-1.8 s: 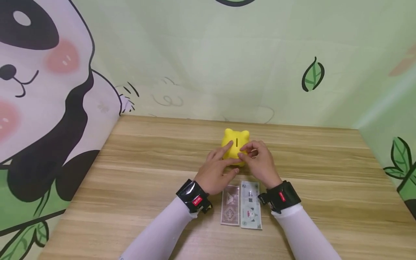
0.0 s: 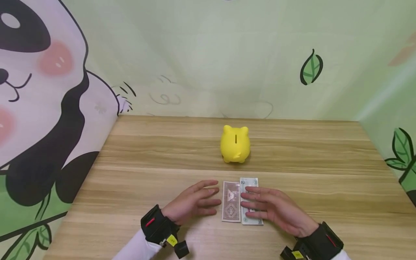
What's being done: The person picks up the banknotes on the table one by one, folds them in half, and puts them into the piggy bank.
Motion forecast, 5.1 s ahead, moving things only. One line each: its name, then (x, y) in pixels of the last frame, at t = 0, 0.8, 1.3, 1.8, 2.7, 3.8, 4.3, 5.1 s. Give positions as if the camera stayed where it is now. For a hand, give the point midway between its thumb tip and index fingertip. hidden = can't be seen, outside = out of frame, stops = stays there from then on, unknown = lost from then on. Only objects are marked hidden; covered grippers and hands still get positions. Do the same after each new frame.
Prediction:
pinkish-brown banknote: (231, 201) (232, 202) (236, 187) (241, 169) (243, 166) (242, 175) (241, 171) (241, 169)
left hand: (213, 181) (219, 185) (222, 173) (228, 161) (230, 158) (231, 162) stops

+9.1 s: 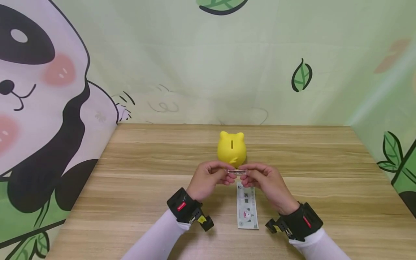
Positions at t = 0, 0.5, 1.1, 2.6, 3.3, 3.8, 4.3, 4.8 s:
left hand: (227, 166) (231, 169) (233, 174) (233, 177) (231, 178) (232, 176) (229, 174) (234, 179)
right hand: (238, 166) (237, 167) (234, 173) (235, 178) stops

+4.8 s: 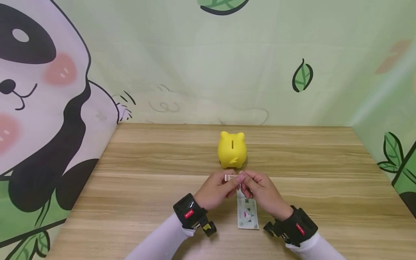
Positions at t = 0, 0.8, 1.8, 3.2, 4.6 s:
pinkish-brown banknote: (233, 177) (232, 177) (238, 173) (254, 168) (234, 142)
left hand: (235, 179) (233, 179) (229, 174) (238, 157) (234, 158)
right hand: (237, 177) (237, 177) (237, 173) (250, 165) (229, 139)

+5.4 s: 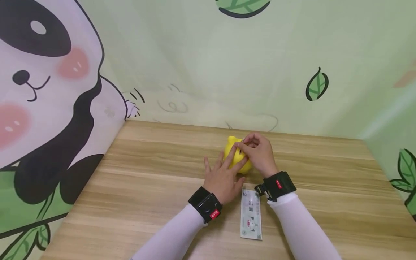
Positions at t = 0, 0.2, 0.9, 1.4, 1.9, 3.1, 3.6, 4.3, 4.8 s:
right hand: (235, 142) (234, 140) (236, 140) (235, 145) (235, 147) (236, 148) (236, 148) (246, 149) (263, 167)

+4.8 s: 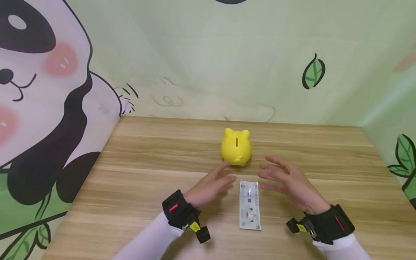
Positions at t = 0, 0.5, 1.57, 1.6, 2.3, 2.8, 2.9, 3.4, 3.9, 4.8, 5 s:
pale green banknote: (250, 205) (250, 205) (250, 204) (250, 204) (248, 174) (243, 149) (241, 148) (238, 147) (239, 150) (238, 159) (238, 157)
left hand: (228, 166) (227, 181) (232, 187) (232, 187) (229, 164) (230, 145) (229, 144) (225, 143) (229, 147) (227, 144) (225, 142)
right hand: (259, 159) (266, 178) (263, 183) (263, 183) (251, 169) (241, 149) (240, 148) (243, 142) (240, 147) stops

